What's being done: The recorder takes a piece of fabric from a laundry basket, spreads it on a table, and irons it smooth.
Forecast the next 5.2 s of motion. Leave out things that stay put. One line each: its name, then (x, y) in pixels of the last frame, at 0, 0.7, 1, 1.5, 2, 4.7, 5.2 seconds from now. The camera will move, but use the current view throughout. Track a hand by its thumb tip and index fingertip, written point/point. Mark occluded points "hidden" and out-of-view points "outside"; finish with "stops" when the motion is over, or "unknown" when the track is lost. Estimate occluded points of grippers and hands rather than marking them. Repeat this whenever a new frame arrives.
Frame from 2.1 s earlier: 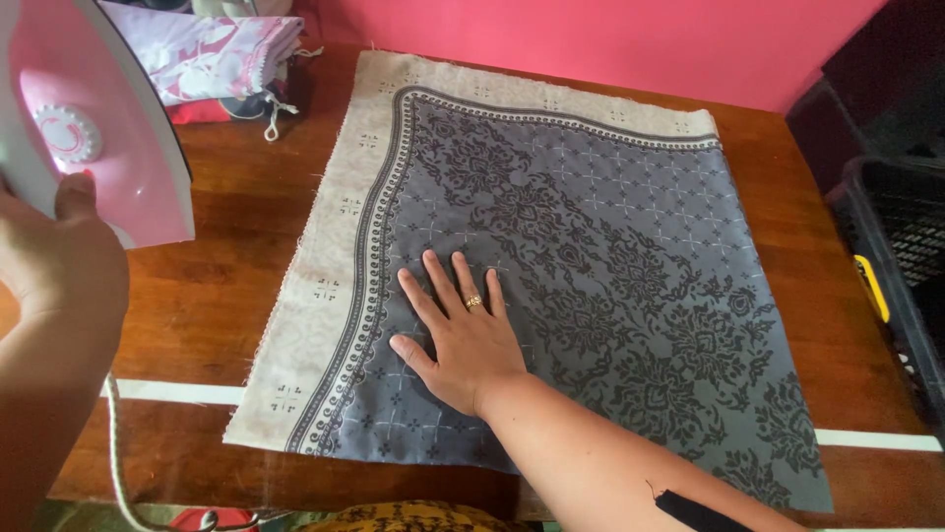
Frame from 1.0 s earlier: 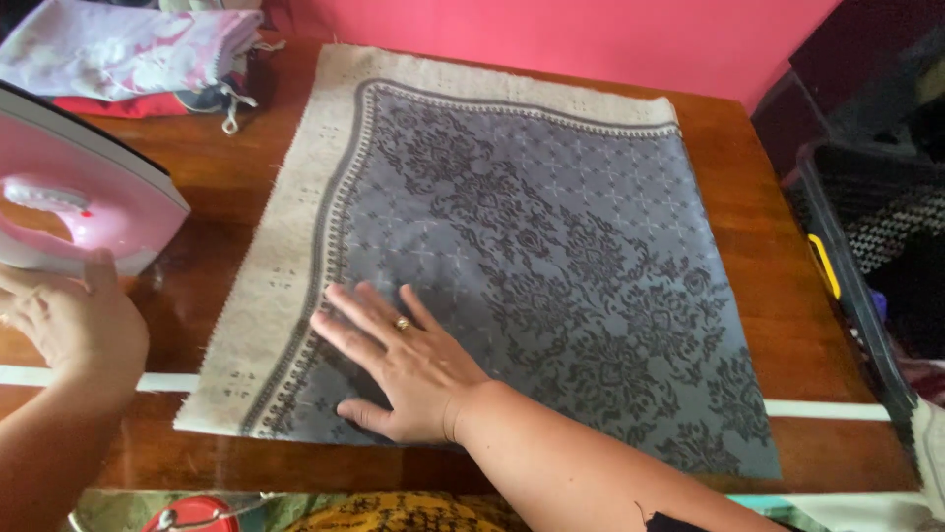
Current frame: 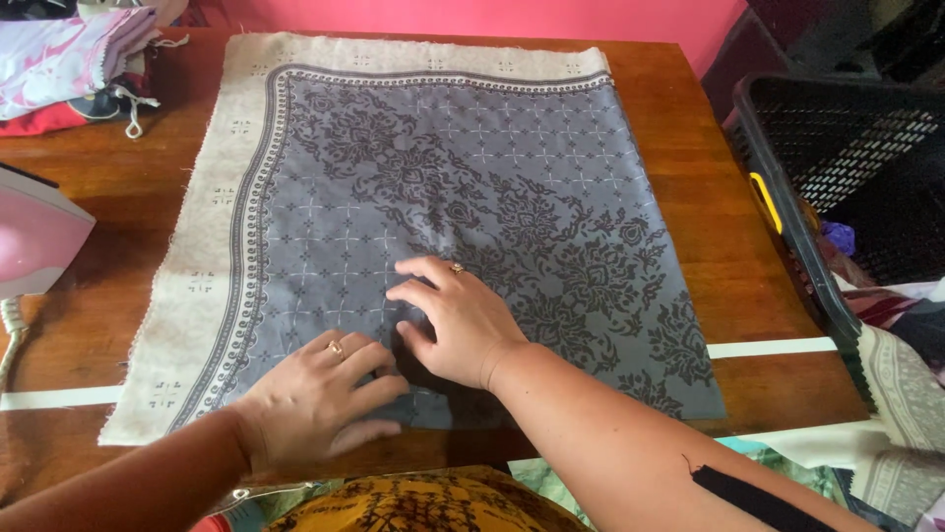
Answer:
grey patterned fabric with cream border: (428, 229) (427, 195) (431, 196) (407, 254) (407, 189) (390, 202) (396, 206)
left hand: (391, 426)/(396, 387) (358, 348)/(359, 307) (270, 336)/(286, 318) unknown
right hand: (406, 329)/(396, 297) (491, 299)/(464, 283) (544, 313)/(532, 285) (664, 366)/(631, 329) (614, 158)/(630, 130) (610, 112)/(616, 121) (585, 139)/(612, 151)

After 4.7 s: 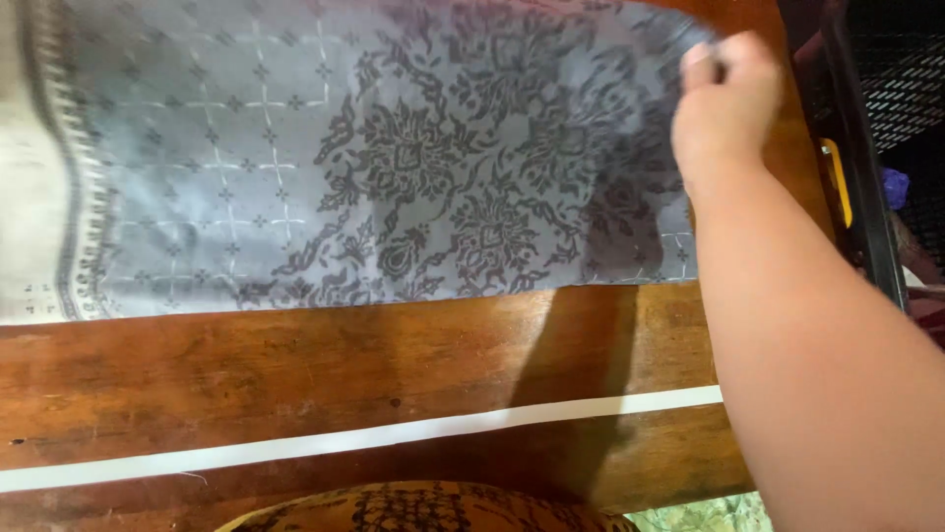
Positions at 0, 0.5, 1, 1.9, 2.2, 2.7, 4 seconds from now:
grey patterned fabric with cream border: (362, 160) (370, 163) (387, 154) (374, 141) (380, 160) (383, 166) (412, 234)
right hand: (688, 59)/(694, 73) (644, 108)/(678, 120) (670, 137)/(691, 158) (698, 210)/(718, 210) (693, 210)/(724, 208) (706, 267)/(754, 215) (620, 204)/(603, 146)

